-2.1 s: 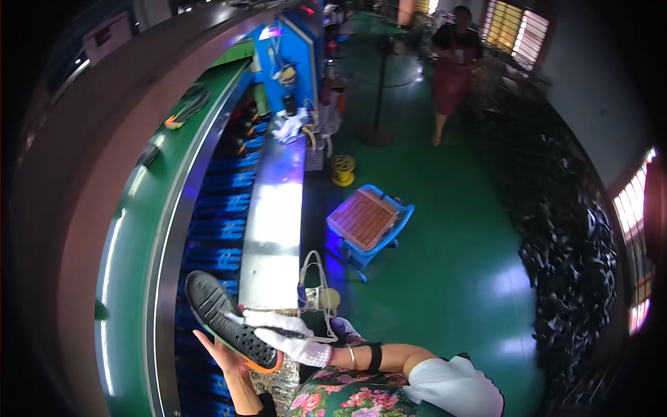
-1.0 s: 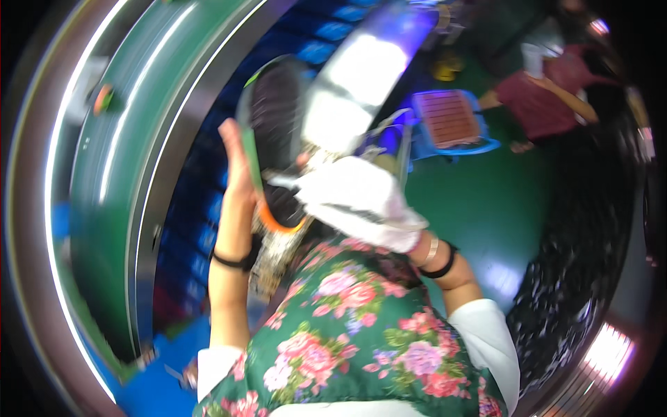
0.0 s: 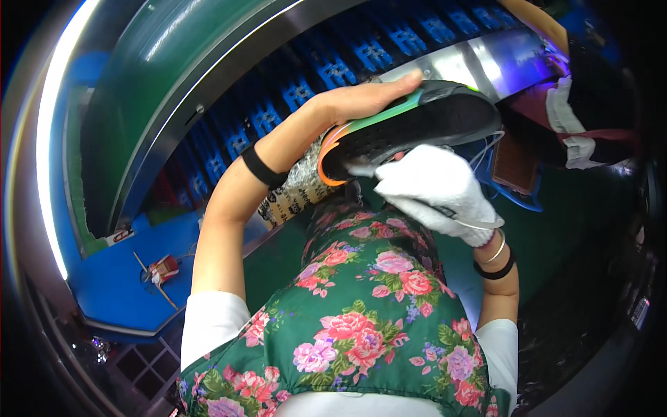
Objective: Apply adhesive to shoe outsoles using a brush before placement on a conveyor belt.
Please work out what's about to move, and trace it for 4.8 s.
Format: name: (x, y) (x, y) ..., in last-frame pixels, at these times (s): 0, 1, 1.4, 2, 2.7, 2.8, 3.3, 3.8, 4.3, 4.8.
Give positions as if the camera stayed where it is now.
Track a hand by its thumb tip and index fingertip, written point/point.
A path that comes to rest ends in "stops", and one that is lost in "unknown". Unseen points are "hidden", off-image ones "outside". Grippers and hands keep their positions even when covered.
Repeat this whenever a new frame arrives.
glue brush with feed tube: (391, 179) (454, 147) (464, 143) (452, 112) (446, 83) (446, 93) (449, 96) (448, 129) (426, 144) (433, 161)
black outsole with orange heel: (409, 125) (394, 109) (405, 98) (406, 116) (403, 62) (396, 64) (390, 43) (383, 37) (390, 42) (414, 41)
left hand: (417, 73)/(418, 106) (357, 91)/(394, 102) (353, 86)/(424, 94) (373, 109)/(424, 120) (377, 60)/(423, 67) (374, 59)/(419, 65) (353, 39)/(431, 41) (341, 34)/(420, 27) (344, 33)/(424, 36) (349, 19)/(434, 42)
right hand: (397, 198)/(388, 187) (443, 152)/(451, 132) (452, 149)/(463, 131) (451, 142)/(450, 109) (457, 118)/(457, 94) (458, 120)/(459, 97) (446, 125)/(448, 104) (446, 139)/(453, 123) (431, 167)/(432, 154) (436, 174)/(438, 158)

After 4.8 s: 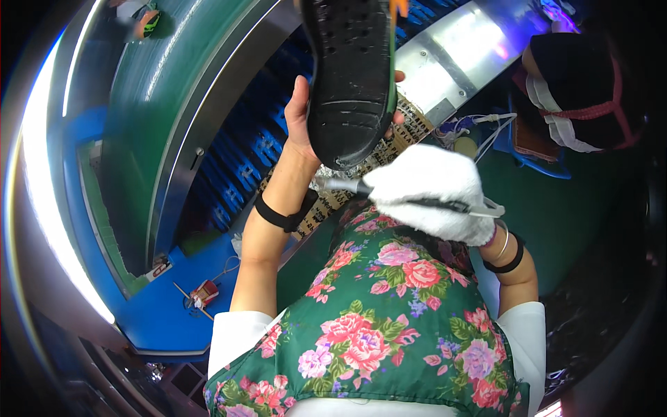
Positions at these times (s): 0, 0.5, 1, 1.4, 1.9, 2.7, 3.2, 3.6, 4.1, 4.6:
glue brush with feed tube: (380, 193) (372, 177) (374, 194) (381, 166) (458, 62) (376, 168) (381, 160) (407, 133) (424, 122) (442, 106)
black outsole with orange heel: (352, 68) (384, 85) (390, 120) (379, 83) (386, 103) (371, 82) (336, 119) (305, 180) (307, 173) (307, 173)
left hand: (281, 73)/(377, 57) (324, 77)/(372, 75) (358, 89)/(390, 104) (341, 74)/(381, 76) (352, 93)/(404, 94) (331, 77)/(364, 77) (311, 126)/(338, 117) (295, 186)/(308, 181) (334, 41)/(336, 27) unknown
right hand: (389, 202)/(383, 192) (387, 205)/(374, 195) (396, 217)/(375, 211) (387, 187)/(381, 176) (445, 73)/(440, 52) (388, 187)/(376, 176) (384, 165)/(375, 153) (406, 137)/(402, 127) (418, 127)/(413, 119) (440, 107)/(436, 100)

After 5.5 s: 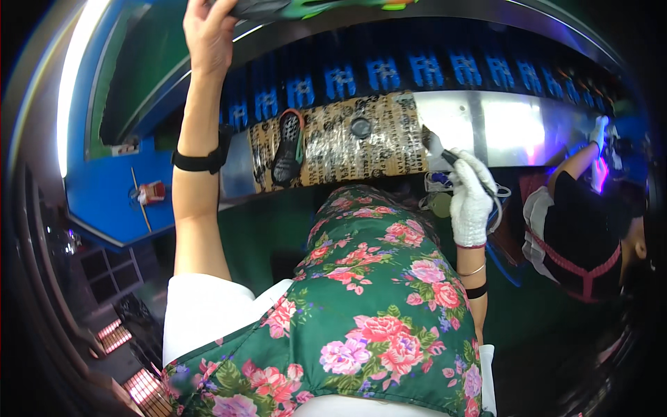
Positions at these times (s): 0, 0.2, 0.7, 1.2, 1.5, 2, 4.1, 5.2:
glue brush with feed tube: (450, 158) (449, 145) (421, 151) (432, 160) (424, 156) (444, 110) (405, 158) (433, 176)
black outsole with orange heel: (307, 6) (258, 72) (365, 189) (384, 184) (384, 147) (409, 125) (407, 92) (410, 74)
left hand: outside (173, 52)/(183, 34) (366, 109)/(382, 120) (368, 148)/(418, 173) (344, 117)/(412, 136) (342, 103)/(418, 103) (333, 77)/(420, 115) (319, 59)/(425, 88)
right hand: (461, 165)/(463, 153) (467, 157)/(468, 141) (439, 162)/(437, 141) (444, 173)/(445, 153) (430, 173)/(435, 155) (442, 145)/(451, 132) (409, 189)/(409, 172) (426, 209)/(433, 197)

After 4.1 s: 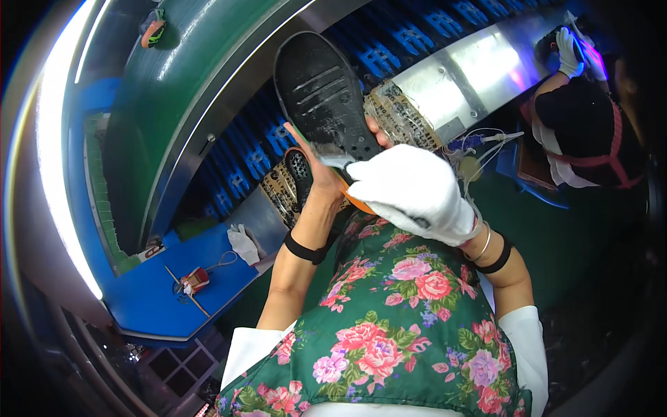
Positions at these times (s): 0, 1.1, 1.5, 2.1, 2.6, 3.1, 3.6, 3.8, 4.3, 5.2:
glue brush with feed tube: (356, 172) (389, 175) (385, 182) (391, 185) (404, 183) (407, 180) (379, 197) (384, 184) (433, 142) (467, 159)
black outsole with orange heel: (328, 115) (313, 101) (313, 93) (317, 83) (329, 87) (352, 88) (411, 113) (411, 127) (378, 134) (407, 136)
left hand: (277, 131)/(365, 119) (254, 125)/(351, 96) (249, 122)/(352, 93) (245, 116)/(358, 88) (250, 112)/(362, 75) (261, 91)/(378, 63) (337, 70)/(399, 90) (370, 80)/(397, 110) (360, 116)/(389, 116) (371, 132)/(429, 130)
right hand: (377, 195)/(364, 182) (400, 205)/(395, 194) (402, 204)/(400, 194) (402, 210)/(400, 199) (411, 203)/(412, 195) (409, 201)/(410, 191) (402, 222)/(384, 212) (402, 217)/(387, 211) (431, 157)/(430, 139) (465, 181)/(470, 171)

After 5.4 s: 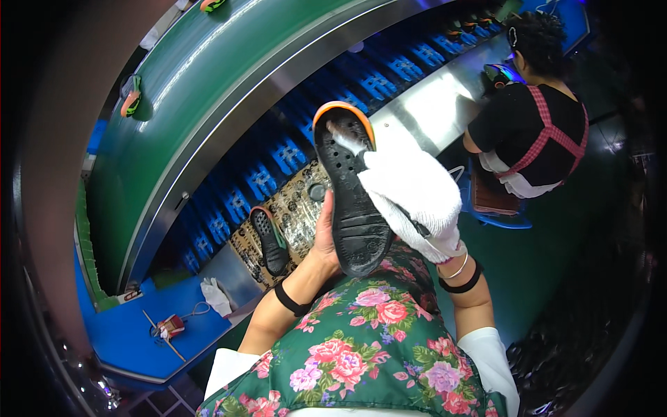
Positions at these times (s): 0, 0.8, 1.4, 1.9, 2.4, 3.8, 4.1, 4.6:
glue brush with feed tube: (370, 162) (356, 162) (365, 168) (374, 194) (359, 200) (378, 192) (401, 105) (374, 173)
black outsole with orange heel: (352, 190) (332, 156) (333, 118) (335, 109) (340, 111) (352, 126) (359, 145) (310, 181)
left hand: (316, 189)/(367, 184) (307, 165)/(356, 154) (295, 138)/(355, 115) (284, 132)/(341, 101) (287, 127)/(353, 112) (322, 132)/(355, 131) (332, 148)/(372, 150) (295, 189)/(317, 184)
right hand: (380, 194)/(367, 177) (367, 189)/(359, 179) (372, 189)/(369, 177) (376, 205)/(377, 194) (370, 223)/(364, 212) (379, 207)/(374, 195) (402, 119)/(394, 105) (373, 183)/(370, 171)

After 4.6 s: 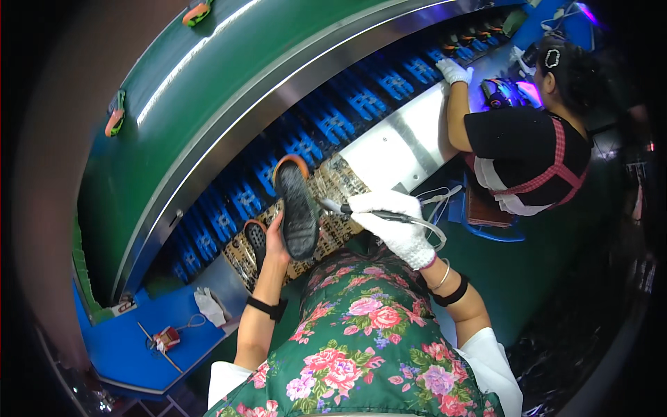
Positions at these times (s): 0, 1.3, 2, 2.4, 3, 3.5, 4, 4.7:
glue brush with feed tube: (360, 212) (400, 206) (400, 199) (417, 176) (373, 191) (374, 176) (349, 167) (351, 190)
black outsole with orange heel: (296, 208) (289, 240) stops
black outsole with orange heel: hidden outside (331, 9) (255, 196) (351, 238) (345, 193) (354, 179) (335, 171)
left hand: (282, 212)/(304, 206) outside (272, 36)/(261, 15) (180, 146)/(182, 134) (311, 209)/(371, 224) (296, 184)/(351, 169) (308, 186)/(369, 168) (301, 189)/(344, 172)
right hand: (358, 222)/(355, 209) (397, 209)/(397, 203) (388, 202)/(388, 192) (412, 188)/(412, 179) (377, 206)/(373, 187) (380, 191)/(378, 176) (367, 198)/(356, 172) (372, 222)/(369, 201)

